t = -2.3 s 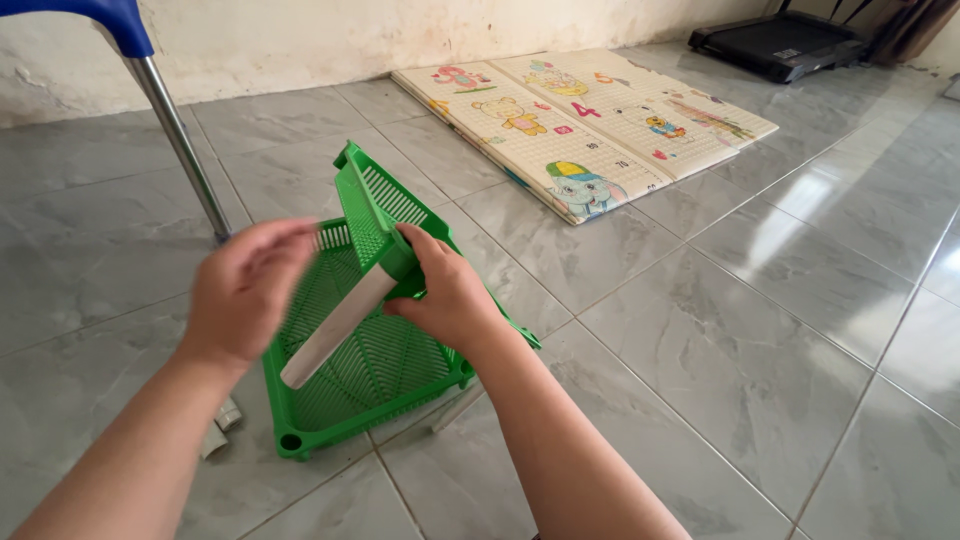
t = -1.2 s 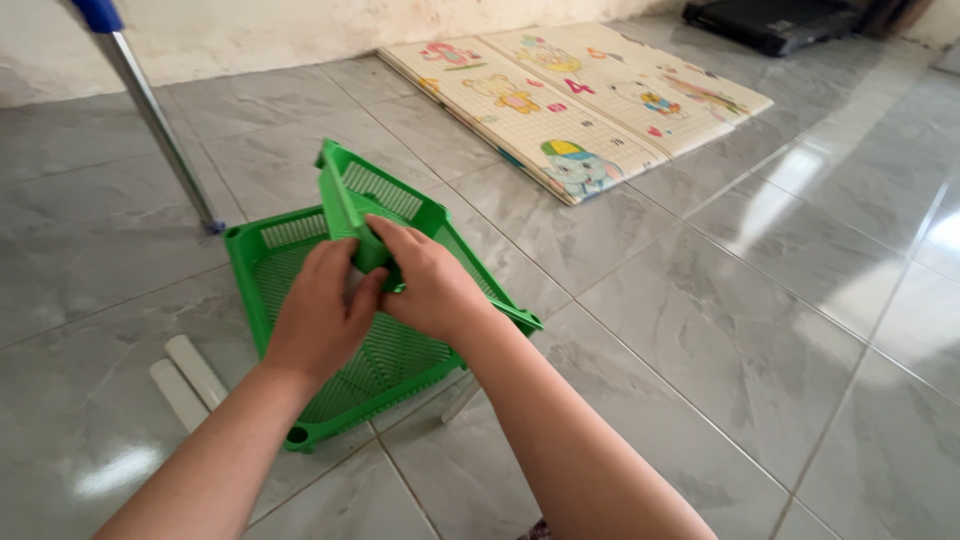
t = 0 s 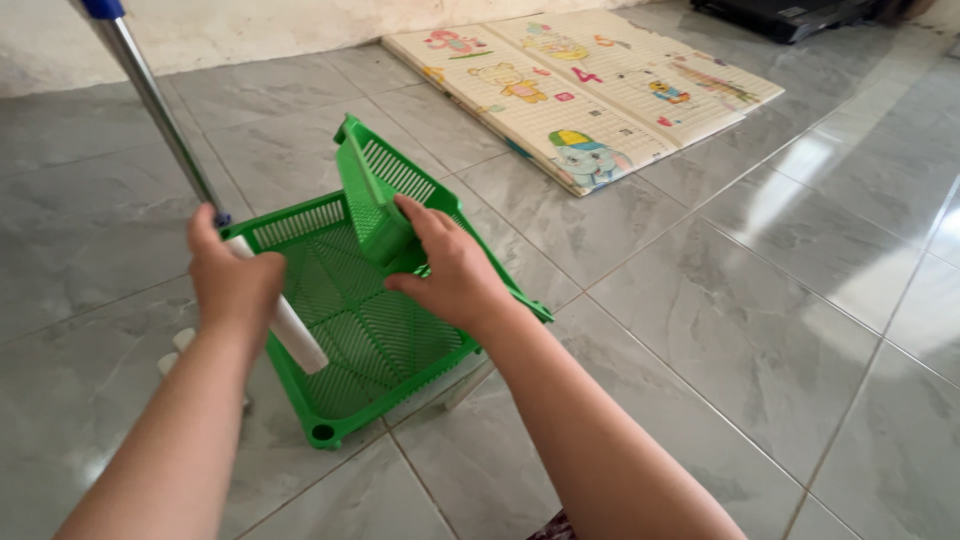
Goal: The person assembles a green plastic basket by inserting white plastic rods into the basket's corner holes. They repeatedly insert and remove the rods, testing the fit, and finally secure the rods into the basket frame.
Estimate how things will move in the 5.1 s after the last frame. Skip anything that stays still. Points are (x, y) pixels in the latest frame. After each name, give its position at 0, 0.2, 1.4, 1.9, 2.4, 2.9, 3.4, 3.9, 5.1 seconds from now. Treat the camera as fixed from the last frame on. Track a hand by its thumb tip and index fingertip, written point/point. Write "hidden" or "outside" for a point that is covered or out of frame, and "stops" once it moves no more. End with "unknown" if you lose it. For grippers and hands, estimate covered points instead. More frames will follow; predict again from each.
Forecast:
green plastic basket tray: (408, 210) (396, 212) (335, 256) (333, 260) (337, 251) (419, 253) (430, 248) (405, 240) (385, 240)
white plastic rod: (281, 310) (242, 314) (117, 411) (121, 402) (172, 400) stops
white plastic rod: (468, 386) (464, 381) (412, 362) (412, 369) (418, 361) (518, 340) (527, 368) (521, 336) (500, 256)
left hand: (266, 266)/(201, 208) (226, 287)/(173, 266) (150, 380)/(127, 396) (153, 376)/(118, 386) (126, 333)/(68, 326) (357, 239)/(329, 238) (336, 237)/(341, 246) (293, 244)/(306, 247) (291, 282)/(302, 284)
right hand: (390, 288)/(399, 193) (387, 286)/(394, 194) (245, 337)/(201, 308) (231, 366)/(203, 343) (244, 349)/(197, 315) (362, 295)/(340, 234) (484, 293)/(556, 224) (487, 262)/(517, 269) (463, 243)/(485, 228)

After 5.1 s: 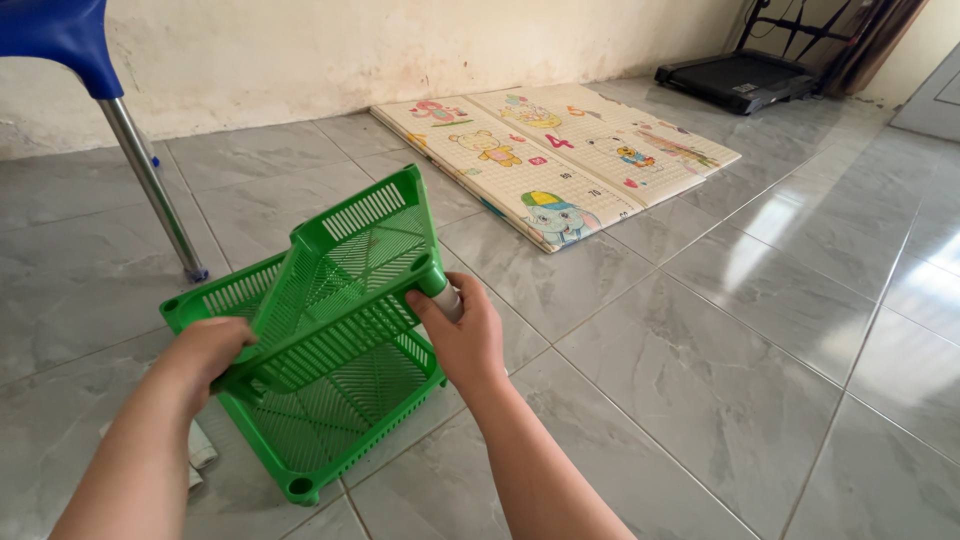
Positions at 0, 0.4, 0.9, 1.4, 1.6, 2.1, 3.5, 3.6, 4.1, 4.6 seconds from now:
green plastic basket tray: (345, 293) (327, 327) (330, 308) (333, 302) (330, 302) (321, 333) (327, 256) (327, 294) (356, 262) (343, 271)
white plastic rod: (450, 307) (459, 329) (446, 332) (429, 321) (423, 319) (418, 320) (417, 322) (420, 323) (431, 336) (405, 317)
left hand: (254, 333)/(266, 335) (325, 266)/(330, 275) (392, 279)/(388, 297) (373, 276)/(367, 293) (361, 271)/(358, 290) (345, 259)/(350, 282) (325, 261)/(334, 267) (329, 260)/(340, 267) (323, 239)/(320, 271) (310, 227)/(311, 264)
right hand: (412, 296)/(438, 281) (385, 309)/(414, 279) (375, 322)/(396, 286) (375, 323)/(398, 287) (381, 321)/(394, 294) (373, 332)/(379, 305) (328, 349)/(323, 306) (331, 338)/(329, 296) (327, 313)/(343, 267) (328, 316)/(374, 254)

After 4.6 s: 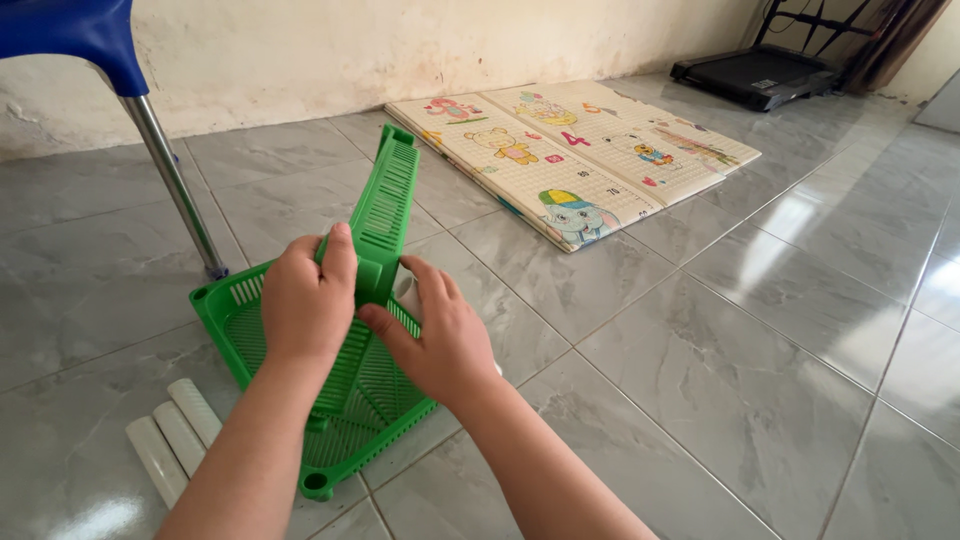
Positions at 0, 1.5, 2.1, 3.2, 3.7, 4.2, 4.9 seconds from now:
green plastic basket tray: (367, 270) (332, 250) (315, 313) stops
white plastic rod: (158, 462) (158, 462) (158, 462) (104, 476) (114, 456) (95, 462) (104, 460)
white plastic rod: (438, 318) (468, 362) (438, 350) (227, 420) (199, 409) (209, 458) (186, 410)
left hand: (343, 225)/(342, 263) (346, 382)/(348, 363) (346, 423)/(355, 406) (152, 418)/(123, 440) (174, 428)/(128, 429) (141, 443)/(122, 444) (136, 439)/(114, 430)
right hand: (362, 316)/(407, 253) (434, 301)/(472, 278) (406, 350)/(459, 329) (209, 413)/(213, 389) (209, 433)/(217, 400) (174, 456)/(206, 423) (168, 424)/(204, 388)

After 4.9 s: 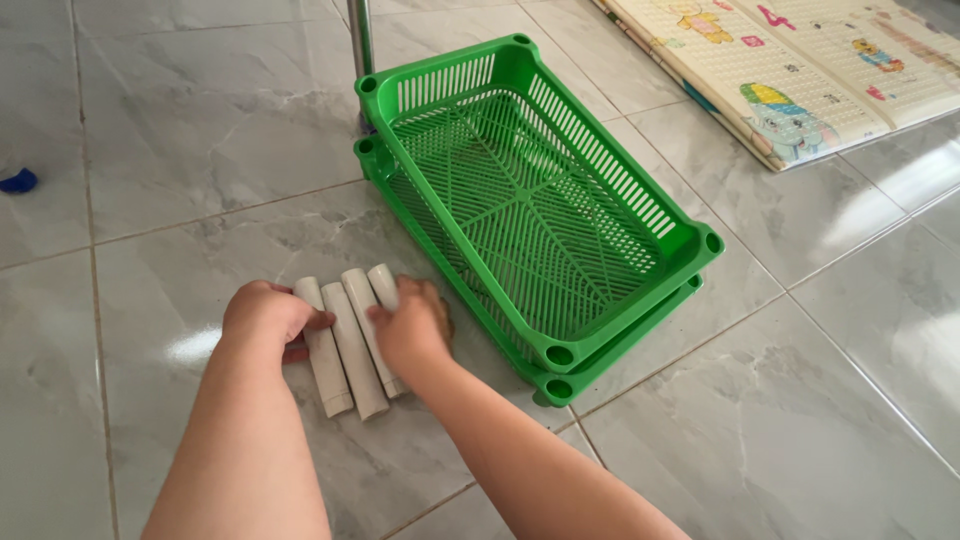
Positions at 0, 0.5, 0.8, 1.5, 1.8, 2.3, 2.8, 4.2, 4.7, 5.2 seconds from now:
green plastic basket tray: (533, 198) (533, 198) (524, 200) (548, 199) (559, 207) (610, 213) (672, 203) (655, 126) (661, 171) (639, 178)
green plastic basket tray: (522, 252) (522, 252) (522, 252) (588, 252) (580, 251) (585, 270) stops
white plastic rod: (390, 300) (489, 376) stops
left hand: (331, 320)/(302, 303) (340, 266)/(281, 258) (402, 228)/(327, 210) (538, 294)/(546, 289) (524, 296)/(525, 284) (541, 315)/(525, 290) (647, 289)/(606, 271) (650, 188)/(580, 170) (663, 211)/(595, 198) (636, 204)/(581, 189)
right hand: (370, 312)/(400, 276) (419, 257)/(420, 178) (486, 308)/(524, 264) (607, 367)/(598, 292) (621, 337)/(613, 311) (654, 321)/(636, 281) (671, 342)/(720, 236) (553, 400)/(552, 372) (550, 396)/(549, 367) (550, 395)/(547, 362)

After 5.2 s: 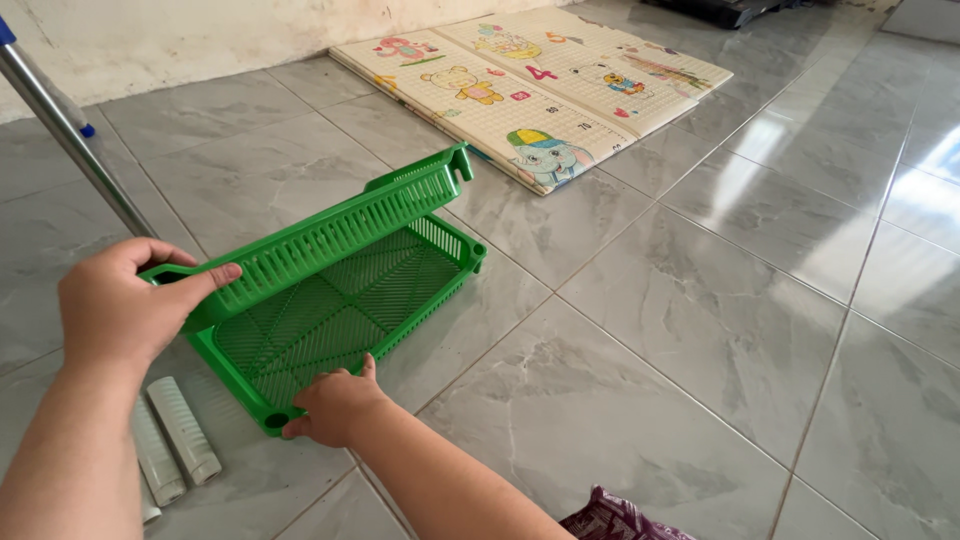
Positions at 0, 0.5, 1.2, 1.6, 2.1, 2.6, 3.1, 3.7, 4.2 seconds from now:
green plastic basket tray: (315, 240) (321, 243) (336, 235) (326, 266) (332, 296) (322, 290) stops
white plastic rod: (183, 430) (183, 430) (183, 430) (183, 430) (183, 430) (183, 430) (79, 425) (85, 434) (14, 435)
left hand: (230, 272)/(187, 273) (189, 273)/(186, 243) (172, 280)/(179, 262) (153, 299)/(157, 279) (200, 408)/(234, 360) (205, 349)/(198, 317) (1, 442)/outside (63, 467)/(53, 447) (37, 383)/(42, 386)
right hand: (284, 436)/(301, 408) (283, 435)/(301, 404) (185, 431)/(217, 412) (153, 482)/(153, 439) (135, 483)/(131, 439) (153, 469)/(150, 447) (133, 450)/(127, 431) (142, 449)/(114, 423) (71, 443)/(72, 372)

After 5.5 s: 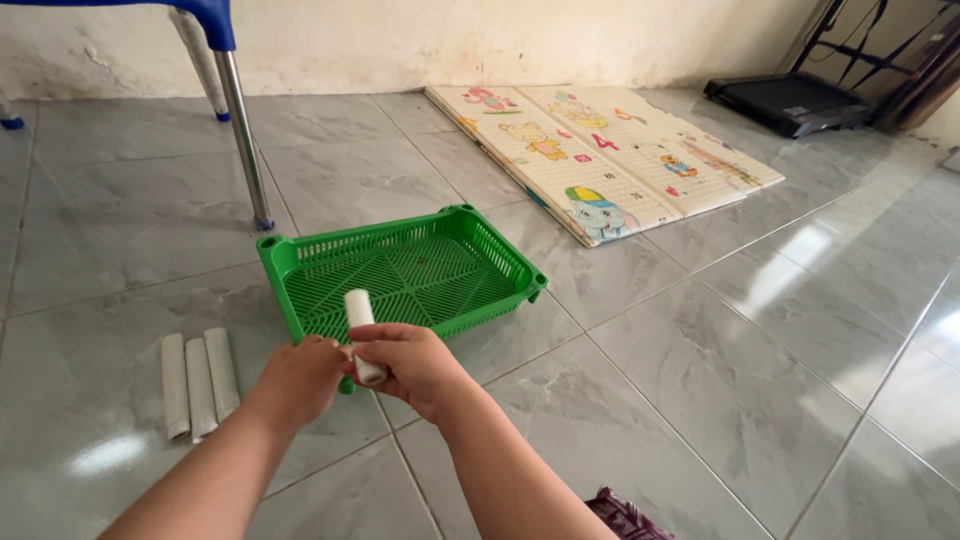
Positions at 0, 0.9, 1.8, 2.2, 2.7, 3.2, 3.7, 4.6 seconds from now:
green plastic basket tray: (402, 282) (417, 255) (426, 242) (423, 240) (417, 236) (421, 228) (426, 222) (430, 223)
white plastic rod: (365, 337) (421, 239) (374, 328) (374, 309) (372, 301) (373, 314) (374, 289) (367, 301)
left hand: (335, 375)/(343, 364) (342, 242)/(341, 222) (364, 237)/(354, 233) (363, 234)/(351, 225) (341, 226)/(335, 206) (336, 214)/(326, 196) (341, 212)/(332, 198) (356, 215)/(343, 199)
right hand: (360, 347)/(354, 331) (451, 245)/(437, 228) (373, 301)/(371, 314) (366, 308)/(367, 303) (387, 295)/(378, 309) (387, 344)/(374, 320) (376, 322)/(371, 296) (369, 334)/(366, 307)

